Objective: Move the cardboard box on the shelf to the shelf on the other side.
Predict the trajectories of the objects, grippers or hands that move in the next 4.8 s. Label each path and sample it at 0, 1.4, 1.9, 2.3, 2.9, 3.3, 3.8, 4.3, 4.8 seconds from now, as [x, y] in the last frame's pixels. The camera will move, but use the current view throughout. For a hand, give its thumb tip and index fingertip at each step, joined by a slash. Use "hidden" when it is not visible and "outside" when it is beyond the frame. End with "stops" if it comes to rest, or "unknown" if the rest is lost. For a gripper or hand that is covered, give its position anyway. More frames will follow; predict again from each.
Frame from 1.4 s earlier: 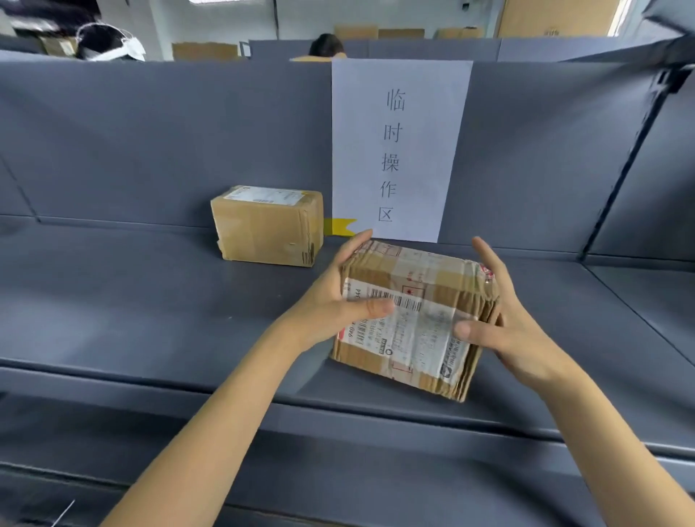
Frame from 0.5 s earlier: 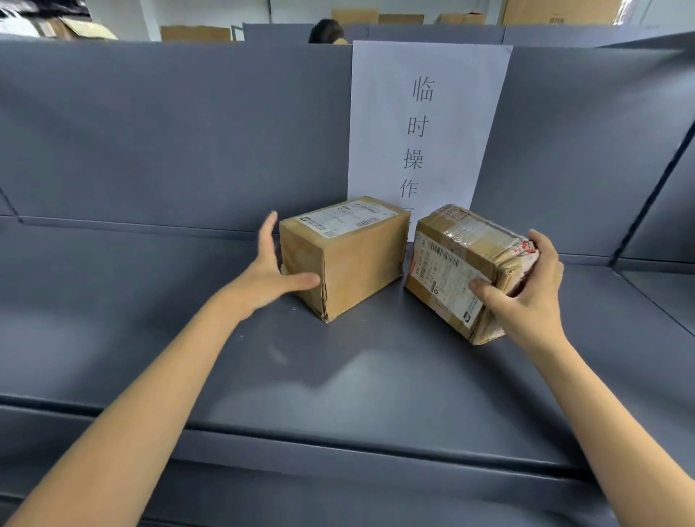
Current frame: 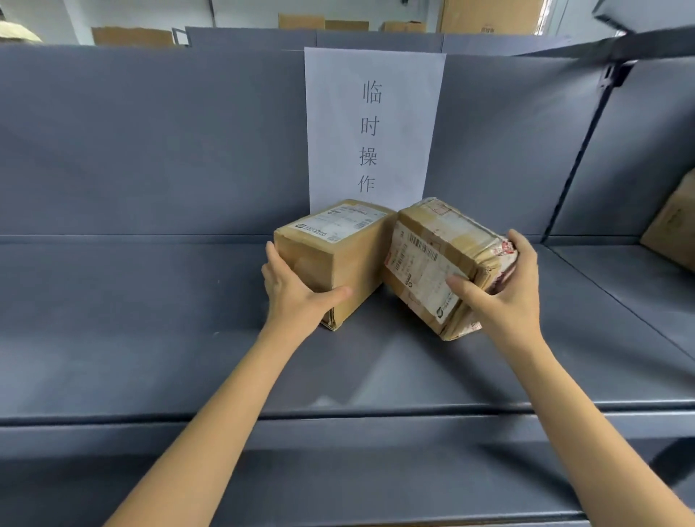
taped cardboard box with red markings: [447, 267] hidden hidden outside outside outside outside outside outside
plain cardboard box with white and yellow label: [335, 259] hidden hidden outside outside outside outside outside hidden

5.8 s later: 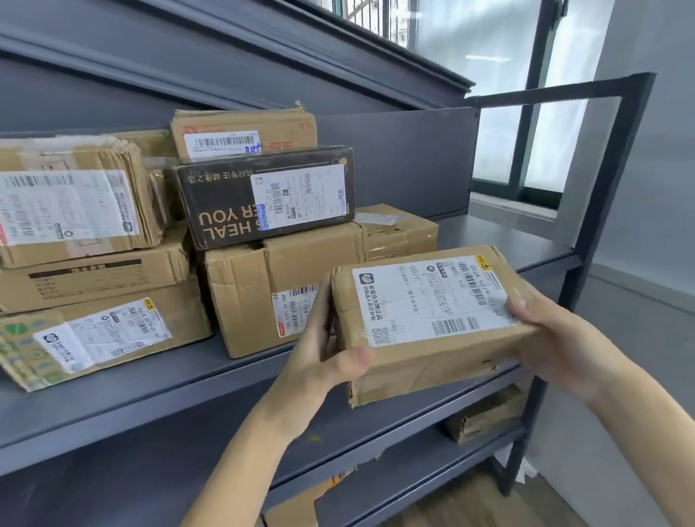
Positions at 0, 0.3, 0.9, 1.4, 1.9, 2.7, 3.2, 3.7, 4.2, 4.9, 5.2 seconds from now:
plain cardboard box with white and yellow label: [429, 321] [493, 288] [461, 217] [430, 198] [388, 196] [361, 193] [370, 191] [370, 191] [369, 191] [378, 193] [378, 193]
left hand: [389, 363]/[352, 272] [451, 322]/[418, 263] [416, 242]/[396, 198] [414, 229]/[390, 187] [373, 211]/[362, 178] [352, 207]/[334, 177] [376, 218]/[362, 188] [388, 254]/[379, 231] [356, 292]/[353, 277] [263, 298]/[212, 293] [253, 312]/[215, 302]
right hand: [504, 321]/[459, 268] [542, 299]/[519, 240] [480, 233]/[496, 187] [447, 216]/[456, 176] [398, 207]/[401, 173] [372, 205]/[374, 171] [386, 187]/[404, 162] [412, 212]/[402, 220] [371, 205]/[388, 171] [376, 175]/[394, 168] [369, 213]/[365, 192]

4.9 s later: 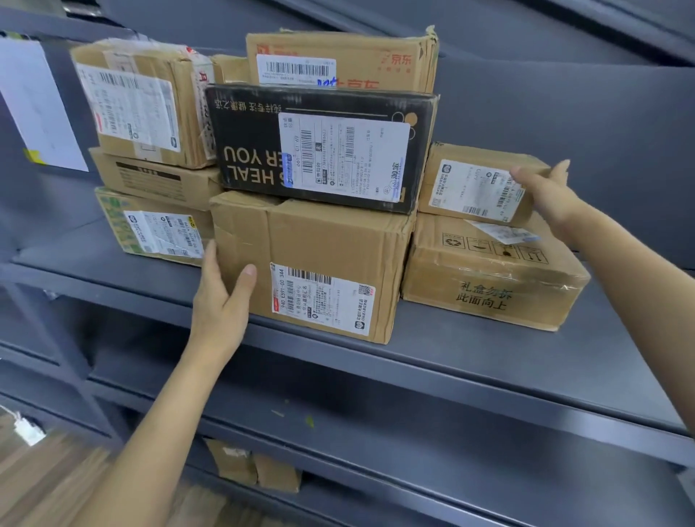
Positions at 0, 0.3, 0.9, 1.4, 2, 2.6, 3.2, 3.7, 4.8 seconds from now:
left hand: [249, 262]/[210, 234] [237, 272]/[216, 245] [255, 271]/[205, 233] [359, 294]/[322, 228] [366, 290]/[325, 219] [291, 278]/[258, 220] [156, 211]/[120, 150] [181, 173]/[162, 116] [159, 138]/[170, 133]
right hand: [504, 163]/[560, 162] [425, 212]/[460, 183] [354, 294]/[409, 220] [398, 304]/[452, 234] [445, 275]/[485, 231] [355, 309]/[368, 226] [229, 238]/[263, 166] [233, 181]/[292, 116] [236, 161]/[298, 102]

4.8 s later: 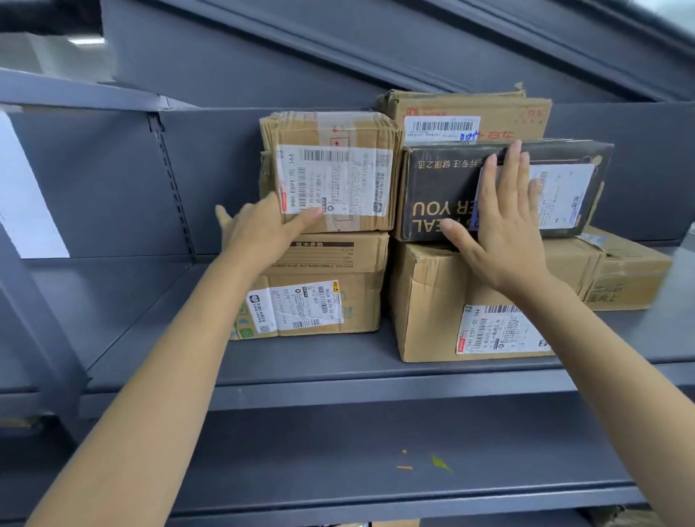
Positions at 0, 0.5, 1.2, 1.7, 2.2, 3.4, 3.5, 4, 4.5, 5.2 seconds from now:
left hand: [320, 202]/[297, 196] [237, 132]/[258, 175] [248, 121]/[306, 166] [243, 111]/[290, 153] [266, 95]/[307, 132] [289, 84]/[308, 123] [282, 75]/[286, 114] [270, 86]/[326, 127] [260, 161]/[283, 180] [196, 222]/[232, 226]
right hand: [443, 214]/[491, 153] [435, 209]/[488, 149] [421, 187]/[470, 127] [530, 74]/[533, 128] [484, 89]/[529, 41] [409, 108]/[421, 91] [409, 97]/[422, 78] [331, 171]/[343, 109] [310, 199]/[313, 100] [290, 275]/[287, 207]

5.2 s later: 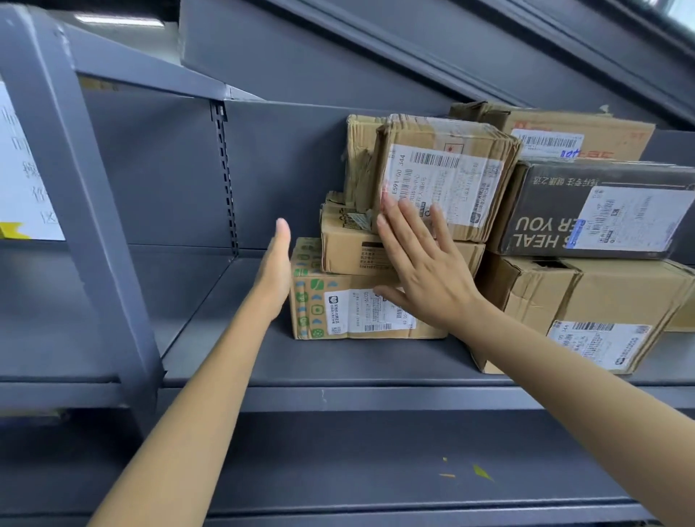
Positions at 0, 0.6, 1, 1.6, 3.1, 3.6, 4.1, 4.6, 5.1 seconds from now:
left hand: [283, 219]/[308, 225] [298, 242]/[335, 256] [298, 257]/[310, 260] [312, 259]/[312, 260] [434, 256]/[375, 222] [540, 304]/[520, 254] [589, 350]/[586, 282] [624, 337]/[640, 270] [605, 341]/[612, 276]
right hand: [376, 279]/[385, 210] [384, 280]/[403, 219] [469, 276]/[514, 223] outside [680, 250]/outside [634, 292]/[691, 254] outside outside outside

